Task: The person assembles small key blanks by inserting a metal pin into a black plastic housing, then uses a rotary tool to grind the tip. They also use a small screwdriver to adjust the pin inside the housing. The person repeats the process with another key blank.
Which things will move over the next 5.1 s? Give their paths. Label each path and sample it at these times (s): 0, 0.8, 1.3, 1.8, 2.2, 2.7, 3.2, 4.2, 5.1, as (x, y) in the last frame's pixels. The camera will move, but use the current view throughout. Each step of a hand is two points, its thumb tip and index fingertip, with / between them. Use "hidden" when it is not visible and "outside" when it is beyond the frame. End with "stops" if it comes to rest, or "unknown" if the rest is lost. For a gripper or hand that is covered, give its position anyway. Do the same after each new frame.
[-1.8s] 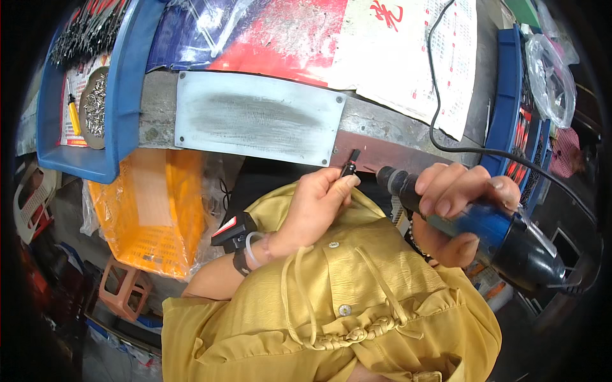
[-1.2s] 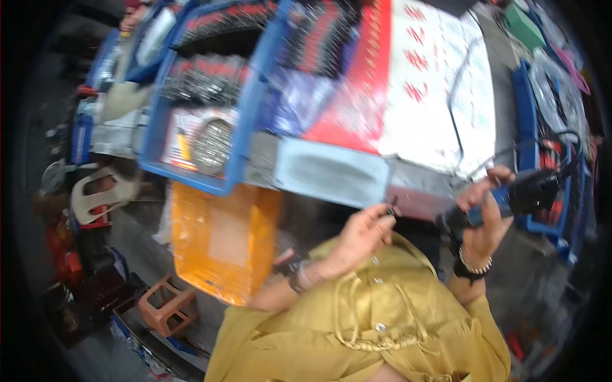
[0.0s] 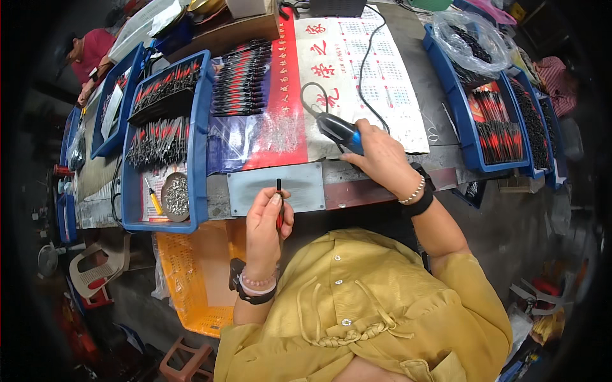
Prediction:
black and red compass-like workpiece: (279, 202) (293, 193) (276, 200) (147, 224) (154, 188) (283, 209) (293, 193) (286, 205) (293, 199)
small yellow-handled screwdriver: (154, 199) (154, 199) (154, 199) (154, 199) (199, 195) (292, 188) (340, 214) (337, 215) (339, 209)
left hand: (275, 195)/(285, 194) (291, 198)/(300, 197) (279, 207)/(283, 194) (154, 213)/(155, 215) (153, 197)/(150, 197) (291, 212)/(287, 198) (293, 202)/(301, 187) (274, 191)/(291, 180) (292, 202)/(300, 184)
right hand: (348, 156)/(363, 133) (420, 142)/(426, 130) (310, 183)/(307, 168) (233, 206)/(232, 202) (263, 233)/(261, 224) (284, 197)/(276, 195) (344, 223)/(336, 202) (343, 222)/(332, 205) (341, 215)/(333, 199)

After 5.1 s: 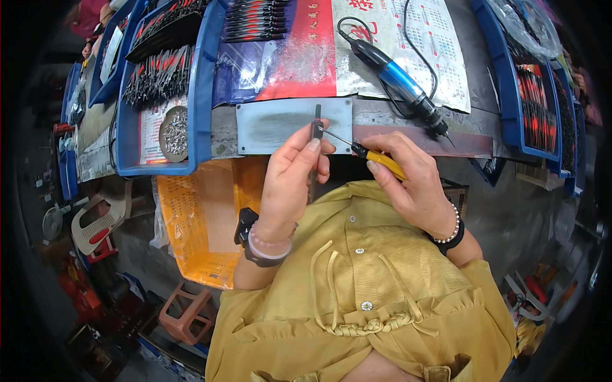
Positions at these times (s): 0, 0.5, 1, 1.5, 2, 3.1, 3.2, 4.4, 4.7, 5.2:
black and red compass-like workpiece: (316, 138) (319, 154) (320, 154) (320, 131) (326, 135) (338, 134) (341, 135) (340, 133) (338, 133) (344, 138)
small yellow-handled screwdriver: (373, 157) (373, 155) (375, 154) (375, 155) (366, 154) (363, 152) (386, 172) (361, 148) (379, 159) (390, 165)
left hand: (315, 141)/(325, 121) (312, 139)/(334, 126) (315, 139)/(333, 125) (320, 141)/(328, 122) (324, 146)/(324, 123) (334, 147)/(335, 128) (336, 148)/(337, 129) (337, 147)/(337, 129) (338, 146)/(339, 129) (345, 148)/(350, 144)
right hand: (375, 164)/(370, 144) (376, 163)/(370, 143) (379, 162)/(373, 142) (379, 163)/(374, 143) (374, 159)/(367, 146) (363, 154)/(355, 148) (366, 152)/(356, 158) (368, 160)/(372, 151) (371, 151)/(367, 144) (386, 172)/(388, 151)

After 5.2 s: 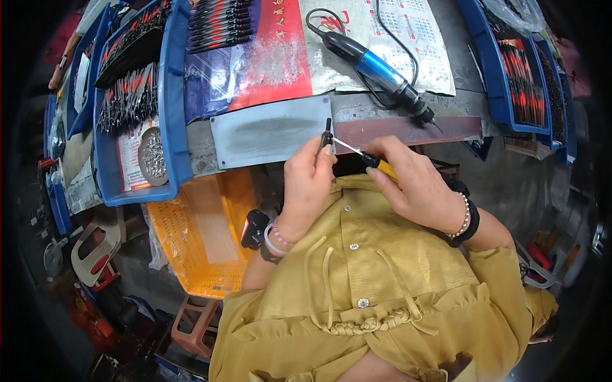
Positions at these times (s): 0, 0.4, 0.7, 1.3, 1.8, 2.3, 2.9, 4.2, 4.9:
small yellow-handled screwdriver: (377, 163) (373, 162) (369, 161) (356, 153) (364, 157) (380, 168) (379, 160) (360, 151) (360, 153)

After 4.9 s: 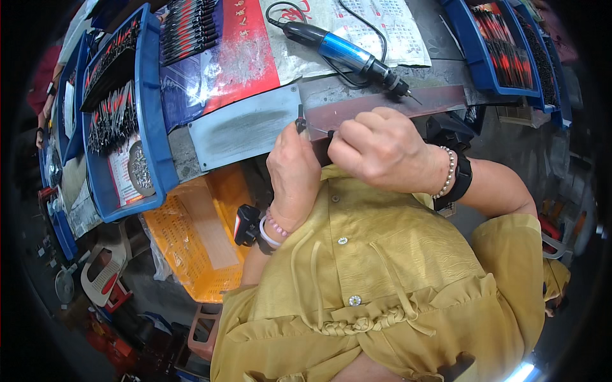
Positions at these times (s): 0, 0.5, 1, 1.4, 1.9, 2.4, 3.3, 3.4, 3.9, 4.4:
small yellow-handled screwdriver: (331, 135) (334, 132) (348, 130) (337, 134) (346, 135) (316, 129) (333, 133) (332, 134) (326, 131) (328, 137)
right hand: (350, 150)/(352, 142) (346, 144)/(347, 130) (341, 141)/(334, 139) (334, 141)/(345, 141) (333, 137)/(333, 136) (343, 148)/(335, 124) (357, 149)/(361, 144) (350, 149)/(350, 136) (349, 149)/(346, 138) (349, 161)/(334, 147)

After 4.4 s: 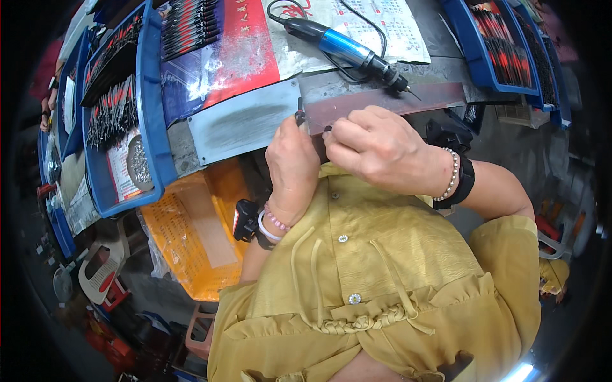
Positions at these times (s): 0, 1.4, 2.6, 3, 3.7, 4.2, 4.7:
black and red compass-like workpiece: (299, 117) (310, 117) (321, 129) (286, 119) (302, 134) (298, 144) (304, 146)
small yellow-handled screwdriver: (328, 130) (344, 124) (354, 145) (360, 167) (367, 138) (455, 62) (421, 33)
left hand: (303, 129)/(299, 119) (310, 127)/(316, 119) (319, 136)/(323, 139) (286, 127)/(303, 136) (321, 133)/(326, 132) (276, 119)/(308, 123) (290, 125)/(319, 133)
right hand: (348, 155)/(333, 140) (323, 125)/(326, 117) (334, 145)/(336, 133) (340, 149)/(345, 142) (341, 145)/(346, 139) (439, 59)/(438, 60) (407, 31)/(406, 26)

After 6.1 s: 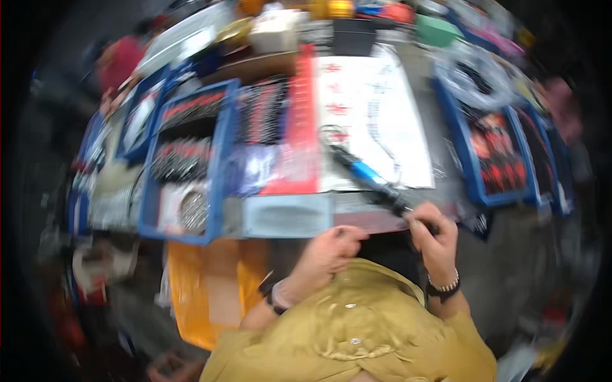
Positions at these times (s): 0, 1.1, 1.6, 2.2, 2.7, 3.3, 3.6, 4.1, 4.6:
black and red compass-like workpiece: (338, 235) (153, 210) hidden hidden (347, 243) (344, 251) (346, 251) (346, 241) (321, 238)
small yellow-handled screwdriver: (429, 226) (361, 246) (404, 212) (430, 193) (446, 181) stops
left hand: (350, 234)/(360, 237) (155, 209)/(149, 210) (149, 204)/(144, 207) (293, 231)/(303, 230) (351, 244)/(345, 209) (339, 227)/(361, 229) (344, 230)/(359, 250) (339, 226)/(351, 245) (315, 225)/(327, 240)
right hand: (410, 218)/(407, 215) (346, 249)/(345, 245) (392, 213)/(397, 195) (433, 179)/(436, 169) (361, 236)/(356, 233) (355, 242)/(353, 244) (358, 244)/(357, 246) (500, 134)/(495, 126) (482, 95)/(478, 88)

